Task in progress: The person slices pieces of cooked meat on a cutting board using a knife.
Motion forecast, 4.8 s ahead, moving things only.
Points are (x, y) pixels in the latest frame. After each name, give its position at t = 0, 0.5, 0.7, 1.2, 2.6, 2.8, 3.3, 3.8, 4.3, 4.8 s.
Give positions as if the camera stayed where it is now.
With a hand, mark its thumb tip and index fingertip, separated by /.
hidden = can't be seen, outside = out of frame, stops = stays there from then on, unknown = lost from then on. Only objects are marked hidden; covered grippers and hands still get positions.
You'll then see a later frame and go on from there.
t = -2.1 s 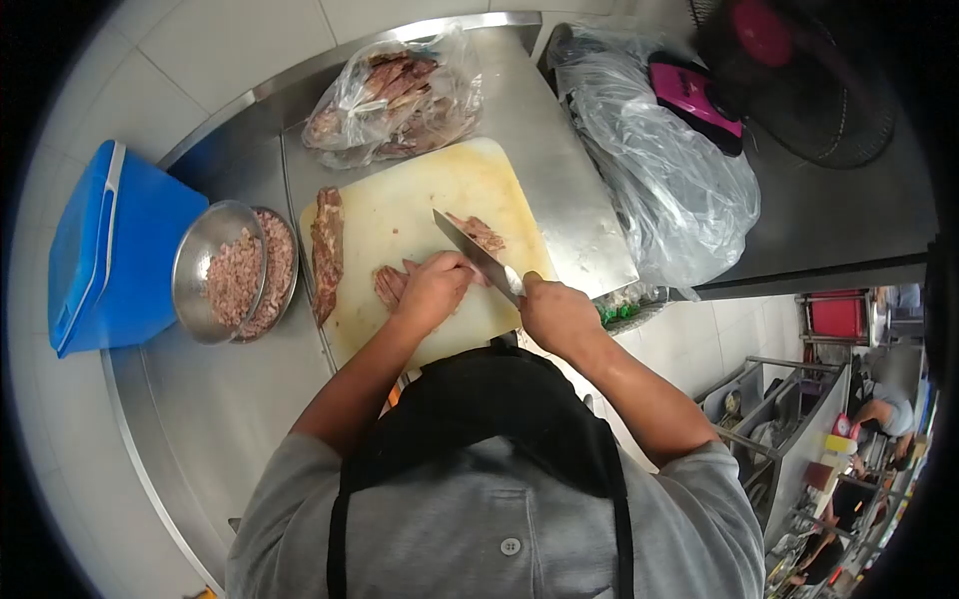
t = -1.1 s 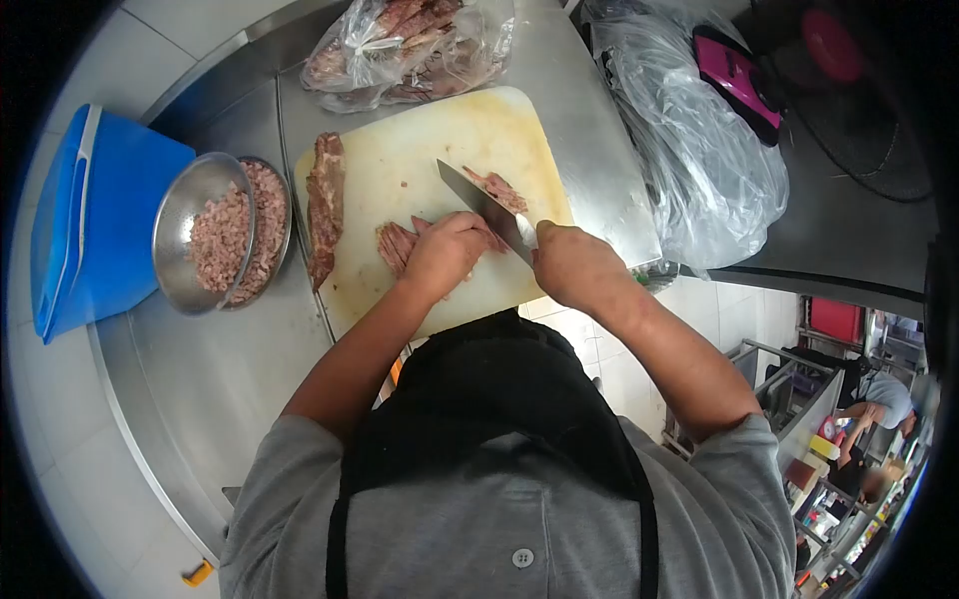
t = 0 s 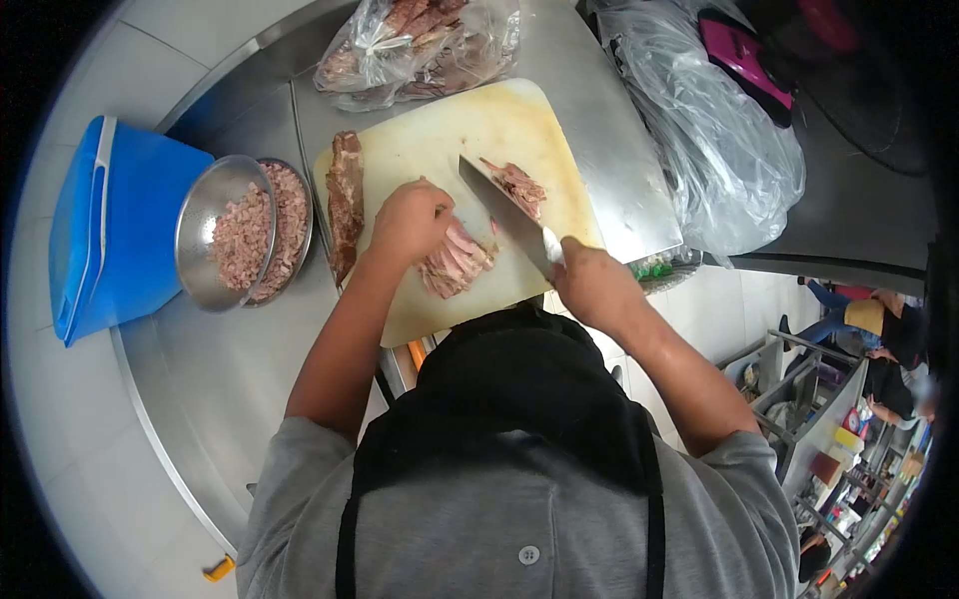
large kitchen knife: (527, 232) (542, 231) (542, 229) (542, 230) (523, 238) (508, 218) (522, 239) (502, 226) (499, 221) (503, 237)
small slab of cooked meat: hidden (458, 235) (497, 237) (509, 235) (494, 235) (494, 234) (494, 236) (493, 236) stops
left hand: (445, 208)/(447, 200) (445, 237)/(454, 222) (468, 229)/(479, 224) (520, 257)/(480, 191) (483, 226)/(487, 222) (481, 226)/(486, 223) (480, 226)/(480, 221) (481, 226)/(481, 223) (478, 222)/(480, 221) (467, 216)/(470, 215)
right hand: (564, 263)/(573, 262) (571, 264)/(582, 260) (573, 260)/(583, 255) (572, 263)/(582, 257) (560, 270)/(561, 264) (549, 257)/(561, 251) (567, 276)/(565, 271) (535, 261)/(548, 257) (532, 253)/(544, 250) (539, 275)/(540, 268)

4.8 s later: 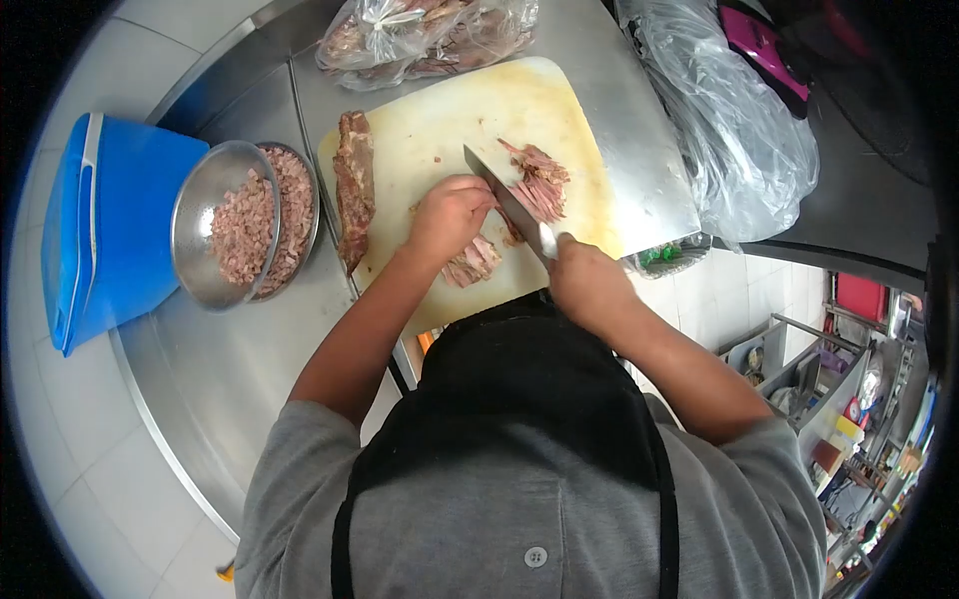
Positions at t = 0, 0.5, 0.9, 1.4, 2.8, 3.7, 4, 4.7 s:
large kitchen knife: (526, 223) (522, 235) (546, 208) (624, 182) (619, 187) (572, 170) (556, 165) (569, 167)
bunch of thin-cut meat strips: (539, 183) (539, 183) (539, 183) (541, 199) (546, 187) (554, 196) (544, 194) (545, 188)
left hand: (487, 201)/(490, 199) (437, 232)/(445, 210) (465, 244)/(465, 231) (523, 225)/(558, 161) (569, 213)/(546, 163) (577, 210)/(555, 173) (554, 196)/(547, 166) (553, 204)/(537, 157)
right hand: (564, 264)/(564, 256) (557, 270)/(565, 263) (575, 247)/(586, 239) (642, 217)/(655, 221) (658, 222)/(658, 218) (575, 221)/(580, 211) (595, 226)/(593, 212) (606, 224)/(604, 212)

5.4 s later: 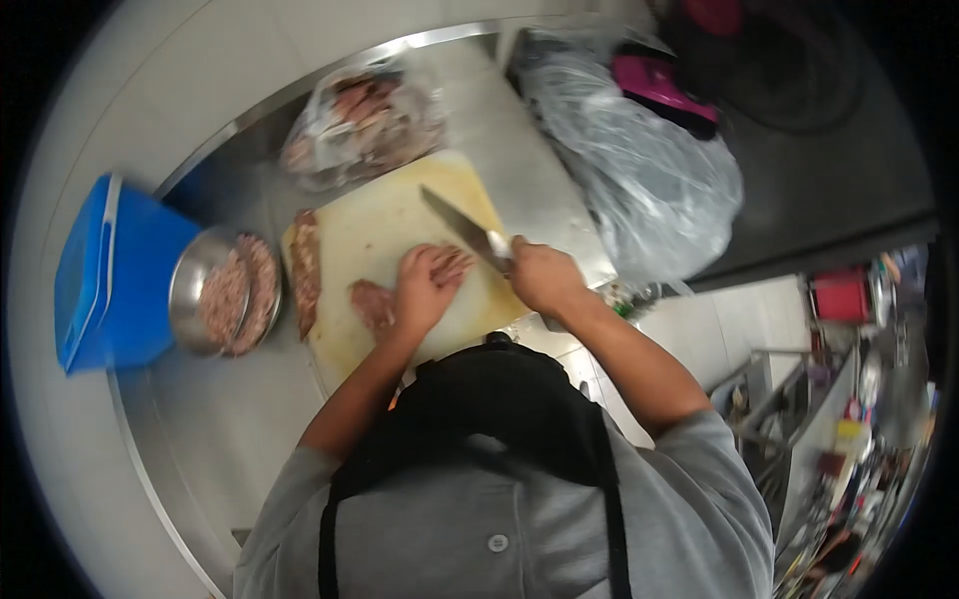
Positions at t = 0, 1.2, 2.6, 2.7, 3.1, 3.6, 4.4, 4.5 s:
large kitchen knife: (481, 240) (465, 251) (471, 274) (457, 270) (472, 262) (480, 266) (482, 272) (481, 274)
left hand: (456, 274)/(443, 248) (453, 266)/(446, 259) (445, 279)/(438, 269) (442, 278)/(437, 269) (455, 280)/(435, 265) (453, 284)/(433, 259) (446, 288)/(437, 269) (443, 285)/(440, 274)
right hand: (511, 263)/(519, 253) (515, 274)/(514, 266) (515, 297)/(522, 293) (496, 291)/(502, 288) (515, 284)/(525, 279) (515, 288)/(528, 282) (520, 294)/(530, 290) (522, 296)/(530, 292)

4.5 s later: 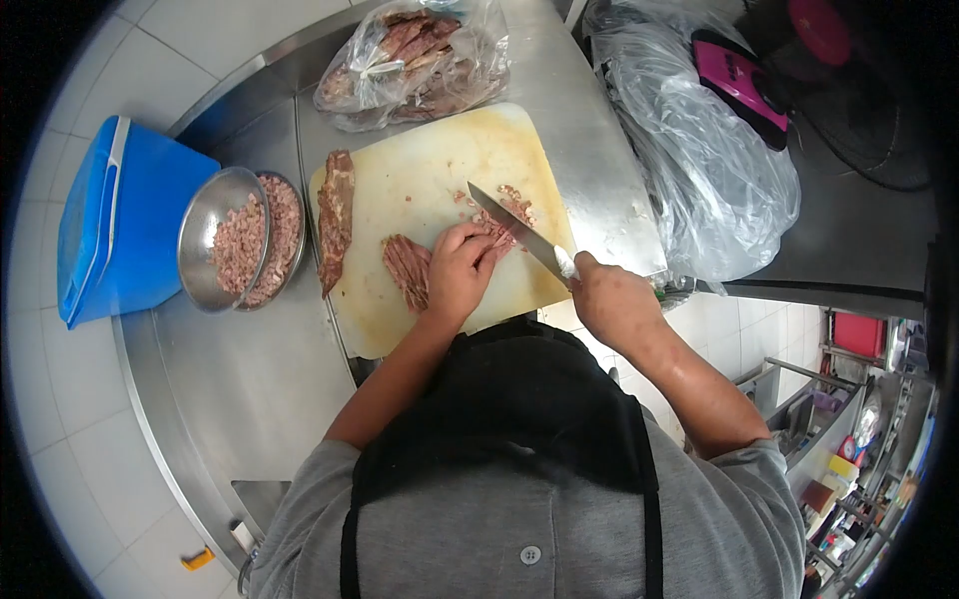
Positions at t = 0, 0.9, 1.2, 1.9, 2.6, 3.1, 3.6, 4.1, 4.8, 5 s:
large kitchen knife: (539, 249) (531, 241) (523, 253) (523, 249) (501, 244) (498, 246) (511, 256) (518, 247) stops
left hand: (492, 252)/(490, 240) (480, 247)/(475, 237) (482, 246)/(477, 237) (480, 247)/(473, 237) (481, 256)/(476, 245) (486, 260)/(480, 250) (475, 259)/(473, 252) (491, 268)/(478, 247) (486, 253)/(481, 229) (504, 259)/(491, 231)
right hand: (582, 280)/(589, 276) (586, 276)/(588, 270) (573, 287)/(576, 280) (579, 287)/(576, 277) (554, 277)/(552, 268) (553, 277)/(549, 265) (570, 290)/(567, 281) (555, 275)/(564, 269) (566, 275)/(567, 271) (564, 275)/(566, 271)

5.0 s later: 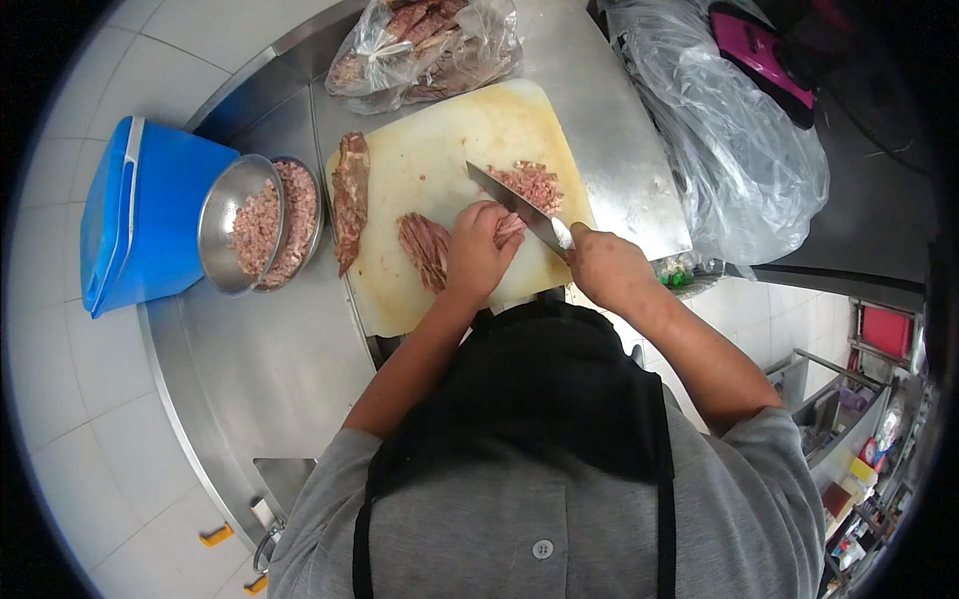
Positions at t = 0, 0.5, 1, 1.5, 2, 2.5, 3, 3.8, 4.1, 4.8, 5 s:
large kitchen knife: (536, 220) (548, 243) (530, 236) (516, 225) (518, 229) (522, 249) (503, 242) (493, 241) (493, 251) (588, 248) (552, 273)
left hand: (519, 236)/(505, 207) (508, 229)/(506, 223) (506, 230)/(503, 225) (497, 233)/(497, 229) (494, 235)/(494, 231) (489, 247)/(491, 239) (487, 249)/(487, 239) (478, 253)/(478, 251) (443, 235)/(445, 227) (571, 222)/(529, 163) (538, 208)/(525, 179)
right hand: (580, 252)/(583, 248) (591, 276)/(599, 272) (577, 271)/(578, 265) (563, 259)/(566, 255) (576, 267)/(572, 255) (568, 282)/(577, 277) (550, 273)/(552, 267) (533, 275)/(543, 271) (536, 275)/(543, 270) (596, 281)/(599, 288) (566, 290)/(569, 291)

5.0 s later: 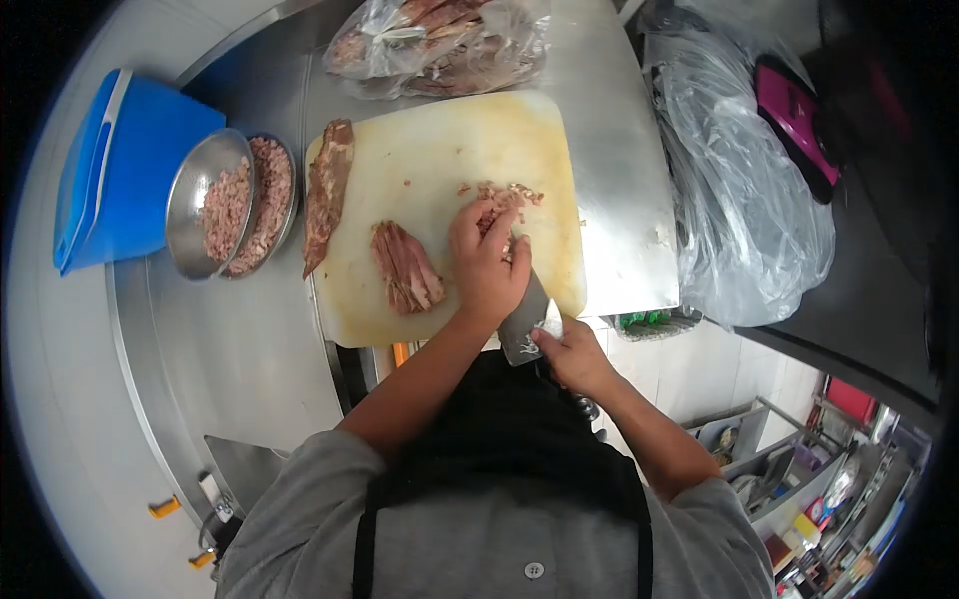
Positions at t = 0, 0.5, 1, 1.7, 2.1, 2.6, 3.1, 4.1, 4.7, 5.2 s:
large kitchen knife: (527, 311) (399, 253) (346, 241) (560, 233) (475, 252) (183, 228) (453, 189) (509, 278) (484, 261) (478, 254)
bunch of thin-cut meat strips: (498, 220) (344, 176) (225, 216) stops
stack of meat slices: (406, 267) (406, 267) (406, 267) (406, 267) (406, 267) (406, 267) (406, 267) (475, 269) stops
left hand: (527, 243)/(519, 210) (318, 173)/(301, 152) (194, 197)/(196, 189) (455, 188)/(424, 166) (453, 207)/(430, 183) (125, 201)/(122, 185) (351, 269)/(343, 233) (464, 266)/(470, 260) (464, 265)/(466, 255) (462, 263)/(462, 254)
right hand: (540, 333)/(542, 332) (407, 285)/(426, 265) (361, 274)/(391, 273) (568, 255)/(576, 266) (484, 278)/(495, 261) (203, 253)/(225, 229) (462, 210)/(471, 221) (547, 320)/(561, 316) (519, 306)/(529, 302) (516, 297)/(528, 292)

